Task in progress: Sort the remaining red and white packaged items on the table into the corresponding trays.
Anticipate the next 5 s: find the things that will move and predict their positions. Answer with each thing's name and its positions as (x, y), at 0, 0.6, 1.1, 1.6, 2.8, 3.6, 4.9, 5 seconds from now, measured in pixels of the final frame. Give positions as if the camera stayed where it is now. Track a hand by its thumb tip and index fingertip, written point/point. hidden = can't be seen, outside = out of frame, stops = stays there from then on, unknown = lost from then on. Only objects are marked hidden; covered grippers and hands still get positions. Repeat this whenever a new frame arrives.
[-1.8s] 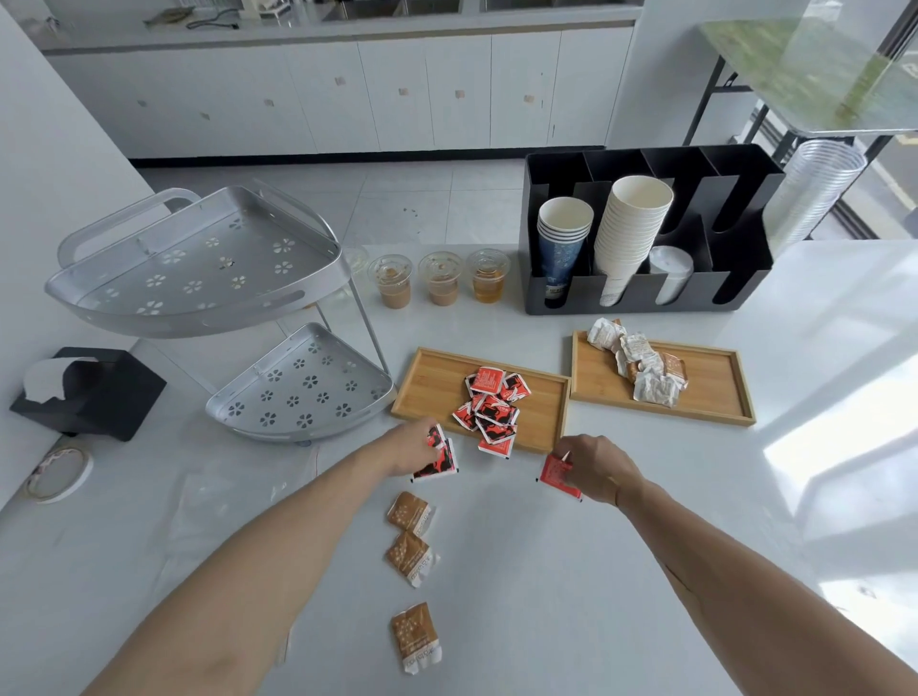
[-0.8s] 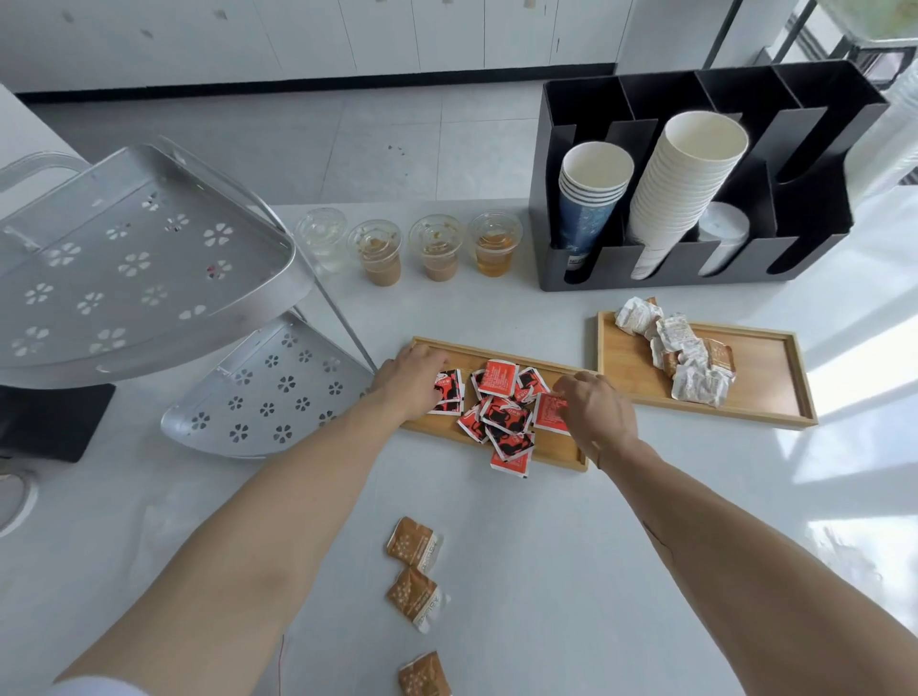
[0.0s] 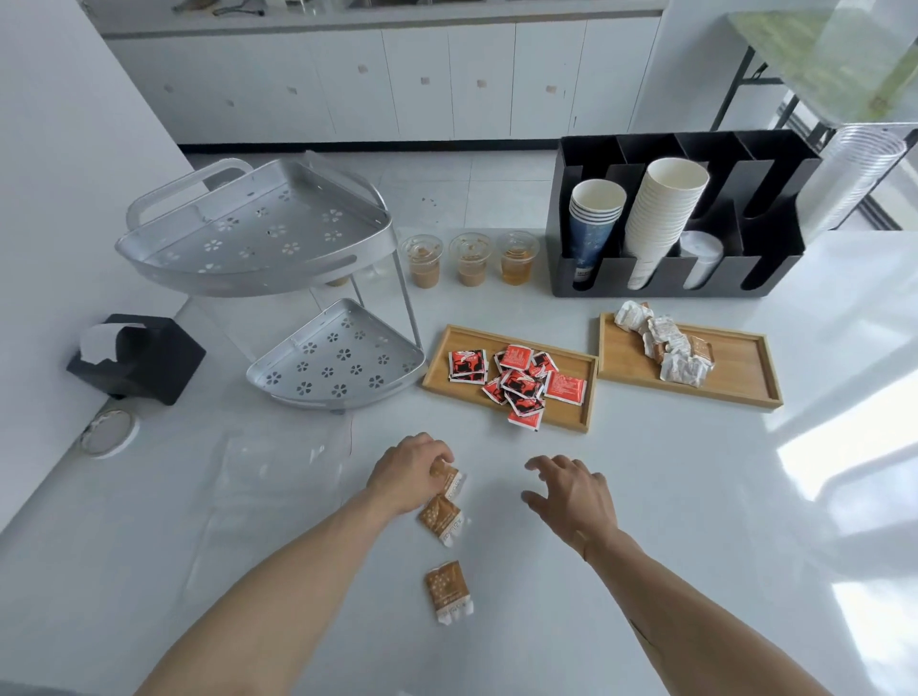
pair of brown and white packets: (445, 502) (443, 508) (448, 523) (444, 484) (489, 461) (662, 353) (638, 351) (644, 350)
brown and white packet: (449, 591) (447, 589) (452, 575) (503, 536) (579, 494) (785, 395) (726, 368) (735, 366)
left hand: (437, 477)/(450, 462) (439, 537)/(453, 501) (440, 532)/(441, 513) (439, 499)/(425, 488) (482, 461)/(494, 452) (661, 354)/(672, 352) (644, 345)/(635, 332) (647, 359)/(637, 343)
right hand: (521, 492)/(526, 465) (440, 588)/(471, 560) (447, 570)/(465, 552) (501, 541)/(504, 521) (597, 483)/(594, 479) (808, 377)/(796, 380) (746, 367)/(739, 359) (746, 379)/(738, 369)

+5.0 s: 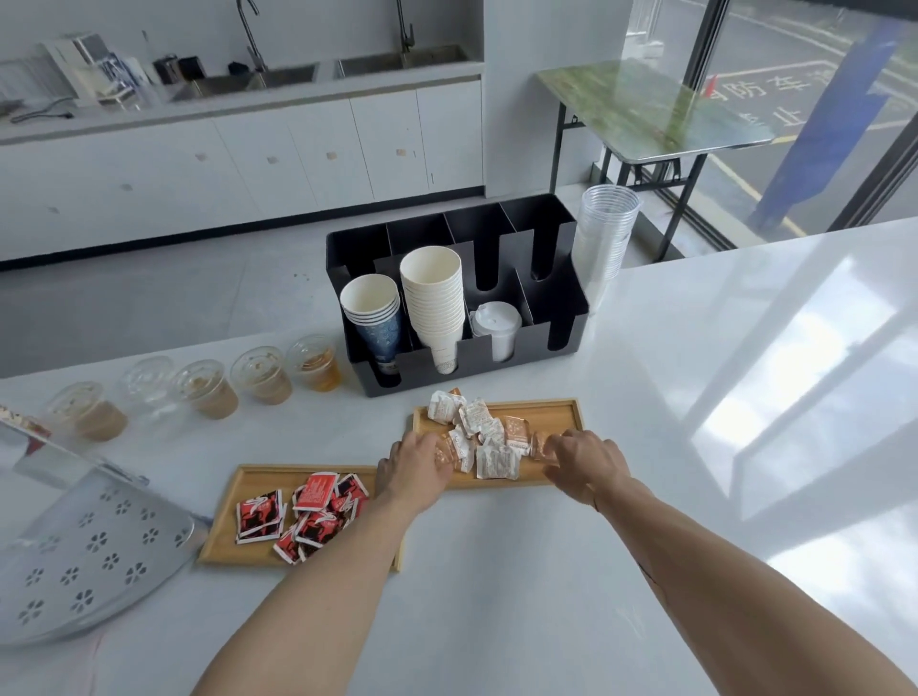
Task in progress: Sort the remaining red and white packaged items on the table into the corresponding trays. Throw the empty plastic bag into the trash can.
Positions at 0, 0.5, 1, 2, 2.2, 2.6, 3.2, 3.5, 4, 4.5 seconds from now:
left hand: (448, 466)/(441, 445) (392, 649)/(381, 612) outside outside outside outside outside outside unknown
right hand: (549, 466)/(546, 451) (479, 608)/(484, 585) outside outside/(22, 677) outside/(44, 654) outside/(73, 666) outside outside outside outside

